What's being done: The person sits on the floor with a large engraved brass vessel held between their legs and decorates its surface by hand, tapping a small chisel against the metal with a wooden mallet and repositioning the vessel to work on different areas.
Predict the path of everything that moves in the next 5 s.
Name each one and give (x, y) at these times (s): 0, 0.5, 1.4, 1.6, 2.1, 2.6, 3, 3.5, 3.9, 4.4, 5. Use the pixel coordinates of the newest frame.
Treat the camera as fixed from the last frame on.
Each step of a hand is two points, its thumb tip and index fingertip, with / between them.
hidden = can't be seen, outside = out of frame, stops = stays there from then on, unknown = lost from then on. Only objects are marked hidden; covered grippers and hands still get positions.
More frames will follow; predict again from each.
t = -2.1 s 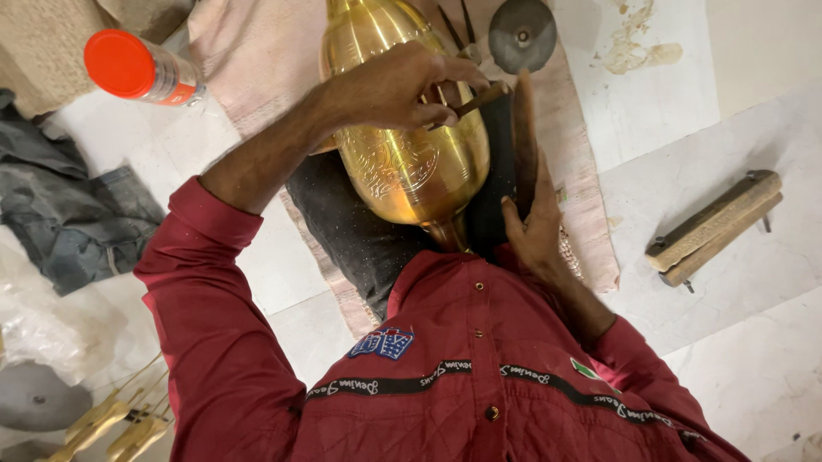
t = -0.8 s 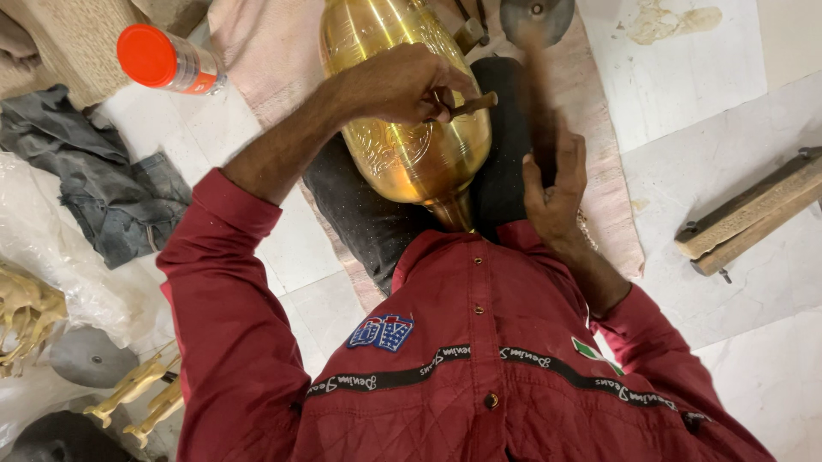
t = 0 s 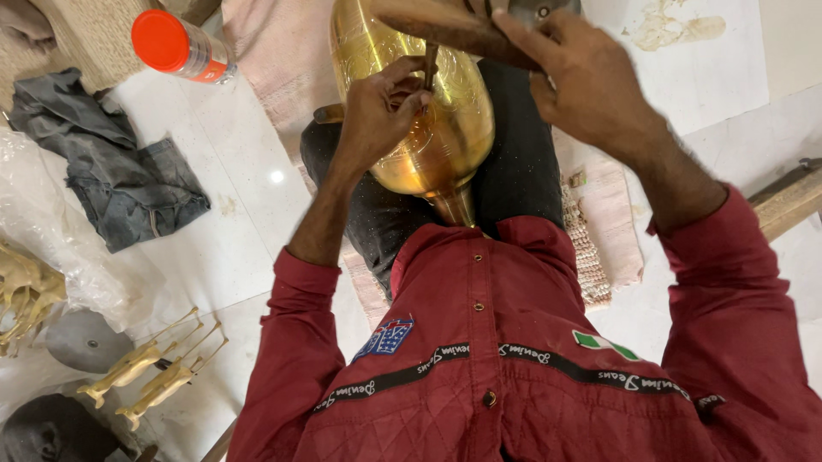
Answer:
small metal chisel: (430, 68) (404, 79) (400, 91) (404, 85) (452, 67) (476, 105) (475, 118) (482, 114) (483, 112) (427, 42) (390, 74)
wooden mallet stick: (469, 35) (438, 33) (404, 15) (406, 24) (512, 44) (531, 115) (525, 128) (516, 123) (548, 137) (522, 113) (482, 39)
left hand: (423, 95)/(427, 66) (415, 100)/(397, 71) (412, 106)/(384, 80) (416, 100)/(392, 72) (437, 90)/(450, 58) (452, 111)/(478, 97) (451, 120)/(475, 114) (456, 118)/(486, 107) (452, 113)/(482, 101) (429, 57)/(434, 25) (403, 88)/(380, 54)
right hand: (536, 67)/(514, 4) (519, 32)/(468, 6) (516, 28)/outside (513, 37)/(458, 1) (568, 94)/(551, 32) (537, 164)/(563, 128) (533, 176)/(556, 136) (523, 178)/(541, 127) (527, 167)/(555, 132) (526, 171)/(541, 116) (551, 51)/(522, 21)

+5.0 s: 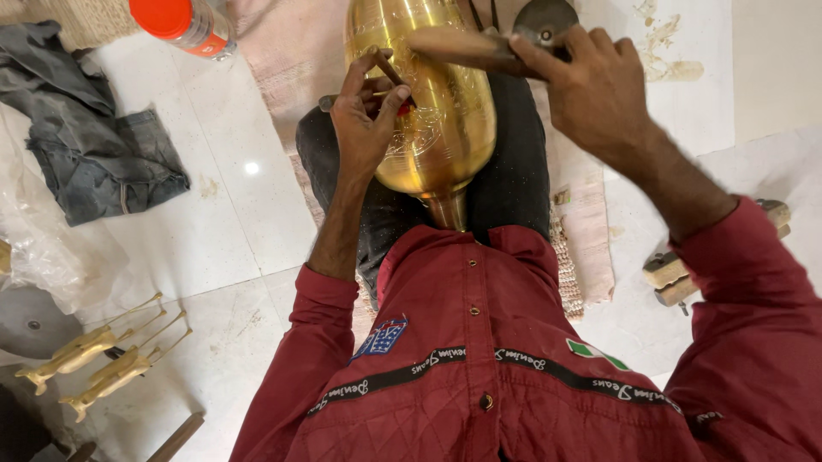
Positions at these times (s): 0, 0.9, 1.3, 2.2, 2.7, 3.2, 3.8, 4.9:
small metal chisel: (392, 74) (397, 65) (404, 68) (396, 81) (393, 90) (391, 102) (398, 78) (475, 104)
wooden mallet stick: (485, 53) (456, 14) (457, 13) (417, 35) (405, 44) (387, 62) (476, 71) (528, 113)
left hand: (404, 90)/(384, 54) (409, 88)/(392, 54) (413, 88)/(399, 55) (411, 99)/(390, 71) (407, 103)/(383, 80) (409, 111)/(385, 94) (404, 84)/(391, 57) (449, 106)/(480, 90)
right hand: (549, 72)/(525, 40) (511, 29)/outside (522, 33)/(474, 5) (501, 39)/(453, 5) (484, 56)/(442, 21) (479, 70)/(436, 43) (535, 110)/(516, 62) (529, 168)/(556, 128)

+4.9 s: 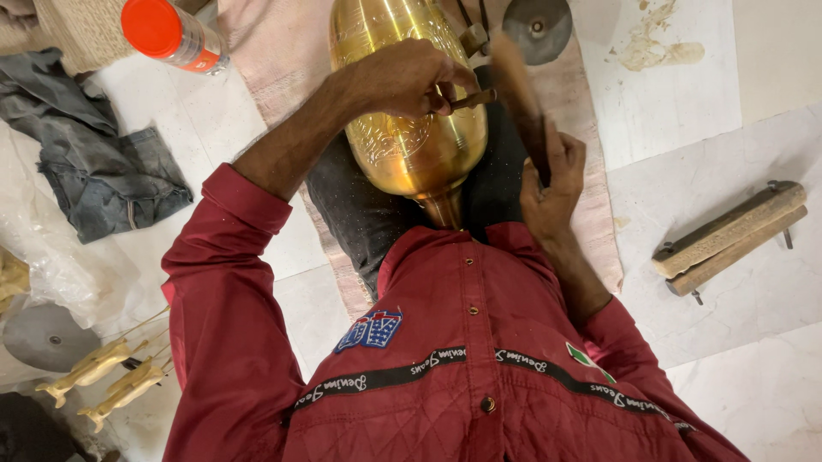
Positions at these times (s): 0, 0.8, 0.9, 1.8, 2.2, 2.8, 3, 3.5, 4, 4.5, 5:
small metal chisel: (470, 101) (442, 69) (438, 67) (466, 107) (457, 75) (346, 81) (366, 64) (382, 58) (390, 56) (431, 44) (456, 64)
wooden mallet stick: (524, 107) (488, 43) (512, 35) (548, 113) (525, 124) (488, 106) (490, 100) (476, 41) outside (500, 24) (551, 78)
left hand: (444, 105)/(475, 86) (431, 91)/(443, 64) (428, 94)/(437, 56) (437, 116)/(468, 94) (430, 86)/(457, 84) (363, 100)/(348, 74) (382, 82)/(366, 54) (397, 71)/(371, 38) (399, 71)/(379, 33) (419, 61)/(436, 21) (428, 76)/(460, 44)
right hand: (529, 162)/(553, 120) (555, 95)/(546, 37) (553, 89)/(549, 26) (527, 170)/(549, 127) (525, 184)/(542, 135) (503, 159)/(515, 114) (511, 150)/(518, 101) (543, 72)/(511, 32) (515, 7)/outside (555, 69)/(542, 7) (545, 138)/(558, 87)

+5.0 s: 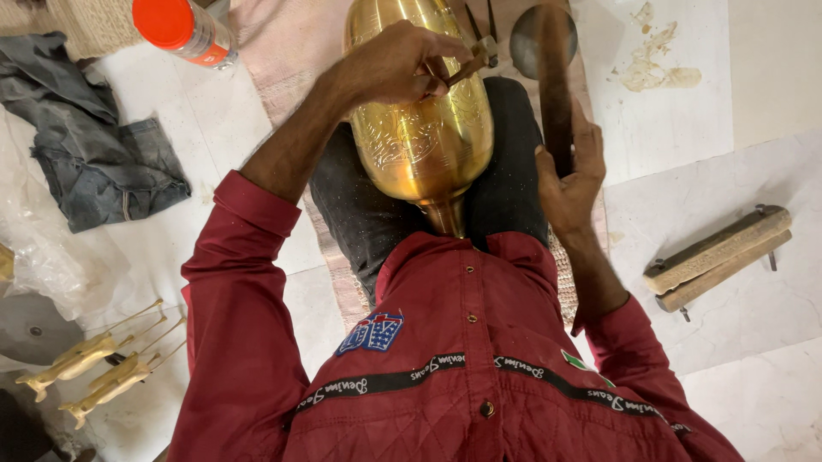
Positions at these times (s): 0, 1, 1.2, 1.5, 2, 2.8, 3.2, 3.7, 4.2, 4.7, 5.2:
small metal chisel: (462, 73) (464, 83) (462, 72) (446, 61) (423, 52) (389, 74) (386, 88) (383, 98) (383, 105) (394, 108) (393, 103)
wooden mallet stick: (555, 92) (561, 90) (552, 76) (561, 49) (479, 17) (401, 20) (398, 41) (382, 62) (361, 77) (396, 83) (389, 74)
left hand: (433, 83)/(467, 55) (436, 90)/(469, 63) (433, 89)/(463, 62) (427, 76)/(452, 47) (418, 76)/(422, 36) (404, 90)/(379, 62) (402, 98)/(371, 76) (405, 103)/(369, 92) (406, 109)/(373, 97) (412, 109)/(378, 98) (414, 109)/(380, 94)
right hand: (546, 151)/(562, 102) (547, 146)/(564, 104) (556, 132)/(572, 82) (563, 89)/(561, 36) (549, 40)/outside (484, 21)/(449, 2) (426, 34)/(416, 11) (441, 56)/(404, 37) (439, 78)/(406, 56) (447, 93)/(407, 67) (460, 79)/(422, 56)

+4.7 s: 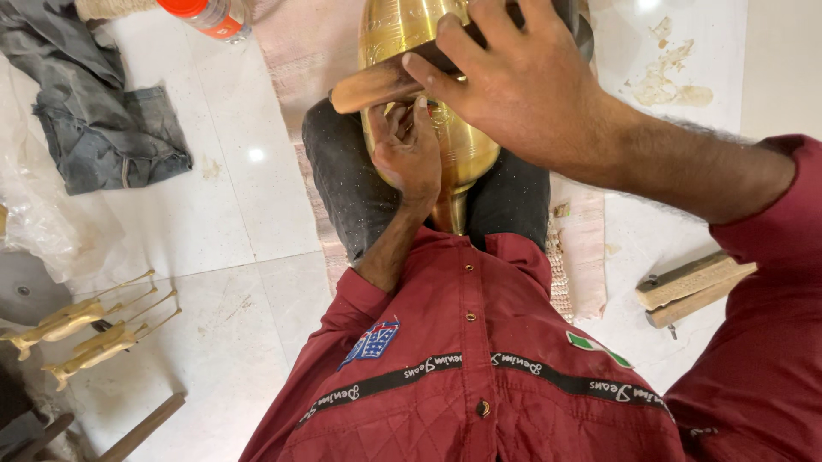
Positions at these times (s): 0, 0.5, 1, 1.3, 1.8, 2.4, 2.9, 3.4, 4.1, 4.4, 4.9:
small metal chisel: (403, 100) (403, 95) (406, 88) (410, 85) (423, 76) (439, 66) (395, 66) (396, 64) (399, 63) (401, 60) (403, 54)
wooden mallet stick: (408, 74) (402, 65) (391, 50) (411, 44) (449, 31) (510, 19) (482, 36) (461, 21) (420, 17) (414, 11) outside
left hand: (421, 103)/(389, 88) (423, 102)/(391, 84) (424, 98)/(394, 80) (427, 97)/(402, 76) (431, 92)/(411, 60) (439, 86)/(435, 50) (408, 77)/(385, 51) (412, 76)/(386, 49) (413, 76)/(388, 48) (414, 76)/(389, 46) (417, 74)/(396, 42)
right hand: (459, 89)/(422, 59) (473, 77)/(437, 50) (494, 75)/(457, 43) (504, 65)/(459, 33) (544, 50)/(488, 13) (578, 54)/(539, 9) (550, 49)/(519, 25) (521, 13)/(499, 4) (502, 24)/(473, 5) unknown

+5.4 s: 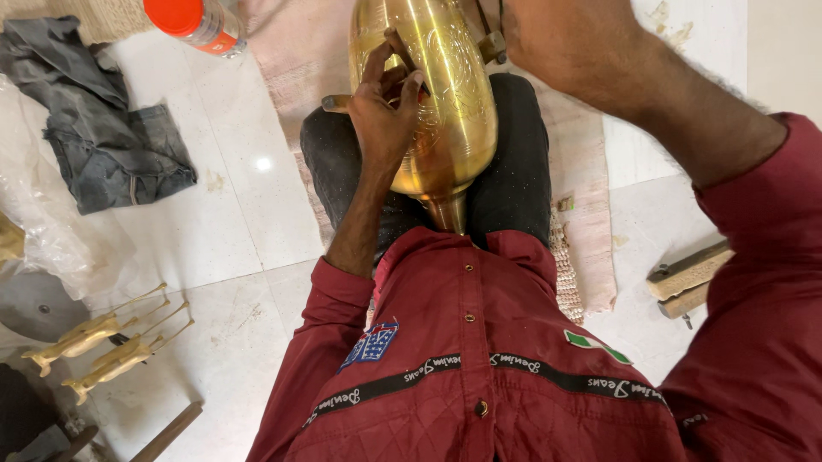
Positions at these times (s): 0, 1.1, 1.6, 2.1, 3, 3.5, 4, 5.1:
small metal chisel: (403, 55) (416, 54) (423, 54) (427, 53) (431, 55) (400, 53) (408, 50) (465, 66)
wooden mallet stick: hidden hidden (519, 6) (513, 9) (499, 18) (487, 34) (473, 28) (559, 72)
left hand: (419, 77)/(399, 43) (422, 75)/(412, 38) (426, 78)/(416, 38) (430, 75)/(419, 36) (429, 72)/(431, 40) (411, 74)/(399, 37) (416, 72)/(400, 32) (447, 74)/(475, 45)

